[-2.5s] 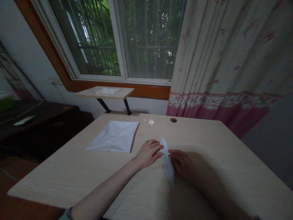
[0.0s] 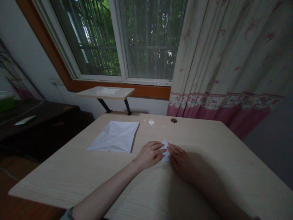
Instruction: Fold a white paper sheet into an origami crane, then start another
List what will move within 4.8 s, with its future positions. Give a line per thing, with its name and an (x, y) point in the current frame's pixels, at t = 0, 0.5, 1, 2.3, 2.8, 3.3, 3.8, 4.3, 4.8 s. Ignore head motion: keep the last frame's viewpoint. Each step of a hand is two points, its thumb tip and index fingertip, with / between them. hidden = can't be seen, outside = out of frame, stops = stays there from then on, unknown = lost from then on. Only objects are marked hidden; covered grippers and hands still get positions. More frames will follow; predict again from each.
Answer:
left hand: (164, 156)/(168, 151) (165, 164)/(166, 152) (165, 158)/(166, 151) (164, 153)/(162, 138) (166, 152)/(160, 157) (168, 157)/(161, 162) (167, 157)/(166, 159) (166, 154)/(165, 155) (164, 151)/(164, 150)
right hand: (172, 157)/(166, 147) (172, 157)/(166, 148) (172, 154)/(170, 149) (174, 153)/(173, 157) (173, 154)/(171, 156) (172, 156)/(171, 158) (170, 163)/(169, 160) (172, 158)/(170, 157) (172, 158)/(169, 154)

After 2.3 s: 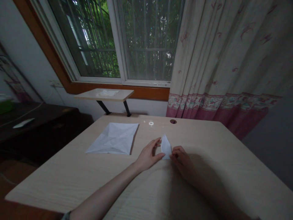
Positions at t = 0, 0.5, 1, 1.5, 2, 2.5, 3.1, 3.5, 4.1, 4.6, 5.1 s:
white origami paper crane: (166, 149) (166, 149) (167, 151) (167, 152) (168, 151) (167, 151) (165, 153) (164, 153) (169, 159) stops
left hand: (164, 155)/(162, 139) (166, 154)/(159, 159) (168, 159)/(161, 164) (167, 158)/(165, 161) (165, 156)/(164, 156) (163, 152)/(163, 152) (163, 152)/(165, 150) (162, 153)/(165, 151) (164, 161)/(168, 162) (165, 158)/(166, 159) (160, 157)/(159, 157)
right hand: (173, 154)/(172, 158) (173, 155)/(171, 157) (171, 158)/(170, 159) (170, 165)/(169, 161) (172, 159)/(169, 159) (172, 160)/(168, 155) (172, 161)/(164, 150) (170, 162)/(162, 151) (174, 162)/(168, 159) (172, 162)/(171, 164) (174, 158)/(174, 160)

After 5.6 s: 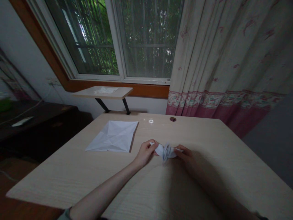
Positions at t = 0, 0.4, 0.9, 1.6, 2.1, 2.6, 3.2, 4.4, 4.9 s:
white origami paper crane: (166, 152) (166, 145) (166, 145) (165, 148) (165, 148) (166, 150) stops
left hand: (160, 144)/(156, 149) (154, 138)/(154, 144) (153, 138)/(152, 143) (154, 143)/(159, 141) (159, 148)/(162, 148) (161, 149)/(164, 148) (160, 151)/(167, 145) (163, 150)/(164, 148) (164, 152)/(165, 150)

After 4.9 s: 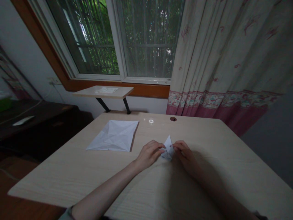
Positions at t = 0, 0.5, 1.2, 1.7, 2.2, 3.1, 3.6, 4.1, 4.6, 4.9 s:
white origami paper crane: (168, 150) (170, 150) (170, 149) (170, 151) (168, 148) (173, 144) (187, 138) (200, 139) (202, 139) (203, 140)
left hand: (164, 151)/(165, 150) (161, 153)/(168, 153) (167, 155)/(163, 155) (168, 155)/(160, 150) (167, 153)/(161, 149) (169, 157)/(170, 147) (181, 142)/(176, 138) (194, 139)/(190, 138) (197, 135)/(193, 134) (190, 131)/(187, 131)
right hand: (176, 148)/(172, 149) (176, 151)/(171, 147) (176, 146)/(176, 145) (176, 146)/(178, 147) (178, 145)/(178, 145) (177, 148)/(177, 146) (193, 138)/(193, 138) (207, 138)/(207, 138) (207, 138)/(208, 135) (209, 137)/(211, 132)

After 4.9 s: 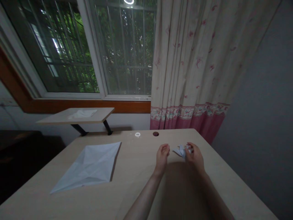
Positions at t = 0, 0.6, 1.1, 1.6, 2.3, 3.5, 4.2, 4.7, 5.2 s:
creased white paper sheet: (92, 164) (92, 164) (92, 164) (92, 164) (96, 165) (103, 160) (141, 162) (146, 167) (146, 165)
left hand: (170, 146)/(168, 146) (136, 157)/(135, 155) (97, 165)/(100, 159) (87, 166)/(86, 159) (91, 169)/(81, 165) (87, 164)/(89, 161) (129, 156)/(128, 156) (133, 163)/(131, 157) (131, 163)/(128, 149)
right hand: (186, 148)/(187, 144) (169, 158)/(167, 154) (128, 166)/(123, 162) (115, 163)/(114, 158) (114, 171)/(112, 158) (122, 157)/(119, 158) (159, 157)/(156, 150) (163, 157)/(162, 157) (165, 159)/(164, 155)

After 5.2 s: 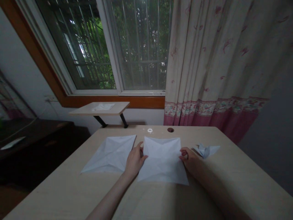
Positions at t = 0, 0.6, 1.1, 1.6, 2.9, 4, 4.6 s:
creased white paper sheet: (163, 159) (163, 162) (163, 163) (164, 168) stops
left hand: (146, 156)/(143, 142) (148, 155)/(147, 149) (136, 145)/(147, 148) (140, 147)/(151, 162) (164, 175)/(165, 161) (164, 175)/(160, 158) (164, 174)/(160, 157)
right hand: (182, 157)/(180, 152) (182, 156)/(179, 150) (193, 148)/(180, 152) (189, 149)/(177, 159) (168, 176)/(163, 161) (167, 177)/(164, 161) (168, 177)/(166, 160)

